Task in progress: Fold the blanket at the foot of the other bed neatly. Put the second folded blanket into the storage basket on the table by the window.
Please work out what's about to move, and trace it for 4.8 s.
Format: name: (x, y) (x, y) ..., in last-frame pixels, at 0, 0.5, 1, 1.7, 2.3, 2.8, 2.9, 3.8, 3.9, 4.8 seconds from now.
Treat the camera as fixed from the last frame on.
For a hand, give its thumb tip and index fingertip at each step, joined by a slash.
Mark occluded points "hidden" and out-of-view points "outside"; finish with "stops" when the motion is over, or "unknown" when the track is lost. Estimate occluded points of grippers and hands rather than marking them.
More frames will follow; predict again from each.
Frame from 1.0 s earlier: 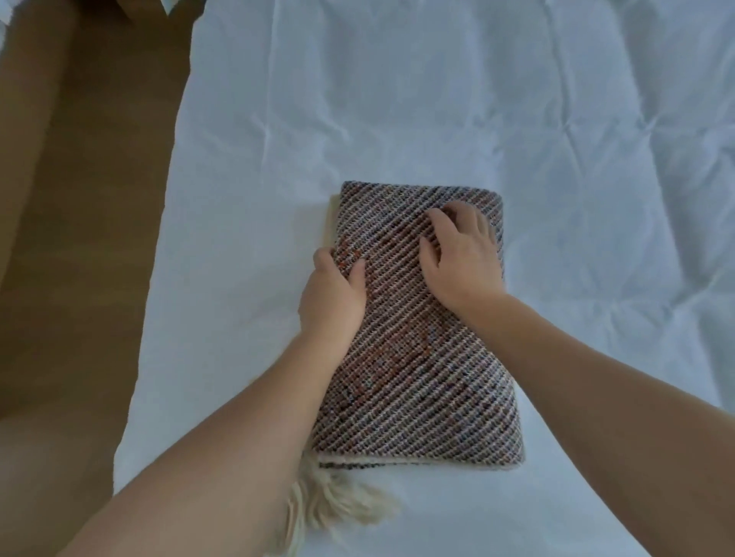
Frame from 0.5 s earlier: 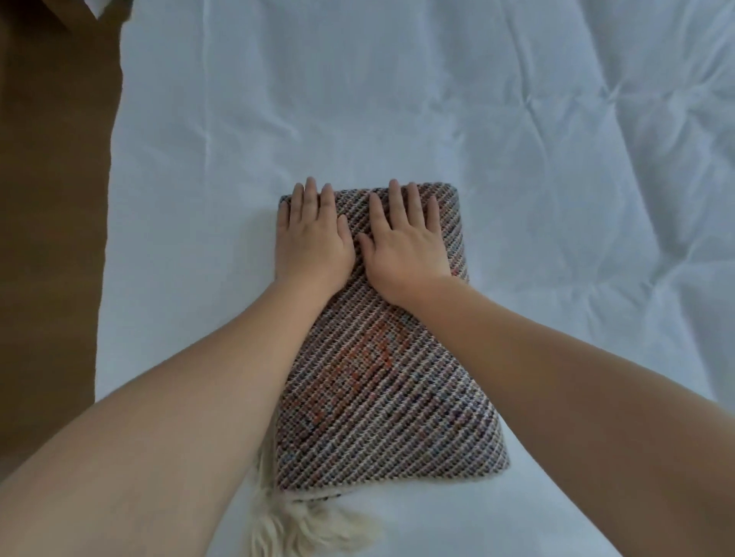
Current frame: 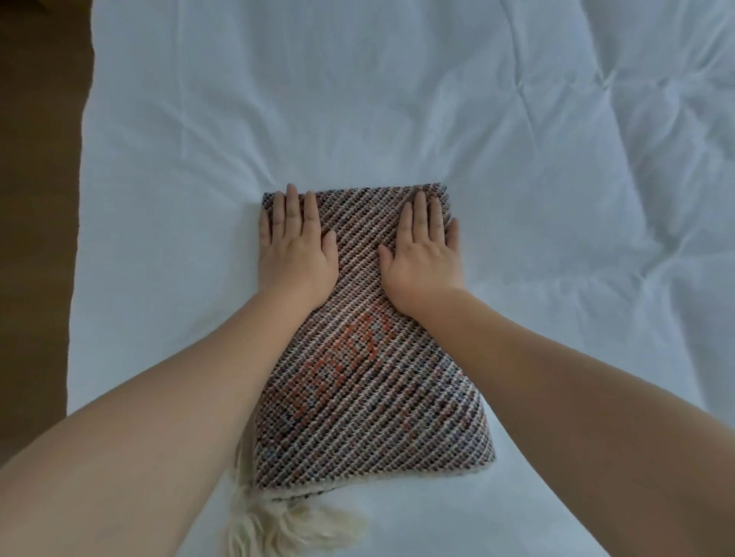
left hand: (328, 228)/(302, 189) (324, 321)/(294, 280) (300, 303)/(257, 315) unknown
right hand: (382, 238)/(410, 197) (400, 370)/(436, 322) (421, 308)/(436, 301) unknown

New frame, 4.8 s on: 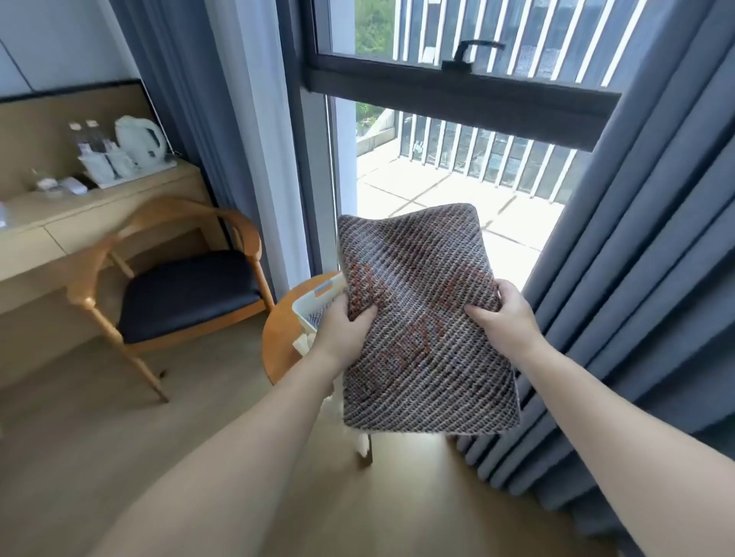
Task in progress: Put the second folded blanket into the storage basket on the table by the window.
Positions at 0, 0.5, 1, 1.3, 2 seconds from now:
folded woven blanket with tassels: (421, 319) (404, 227) (369, 305) (363, 318) (358, 320)
left hand: (378, 304)/(374, 292) (373, 224)/(367, 225) (343, 314)/(339, 320) (332, 329)/(328, 334) (366, 337)/(345, 330)
right hand: (466, 303)/(477, 283) (430, 216)/(436, 206) (382, 286)/(382, 277) (375, 299)/(374, 291) (386, 330)/(382, 315)

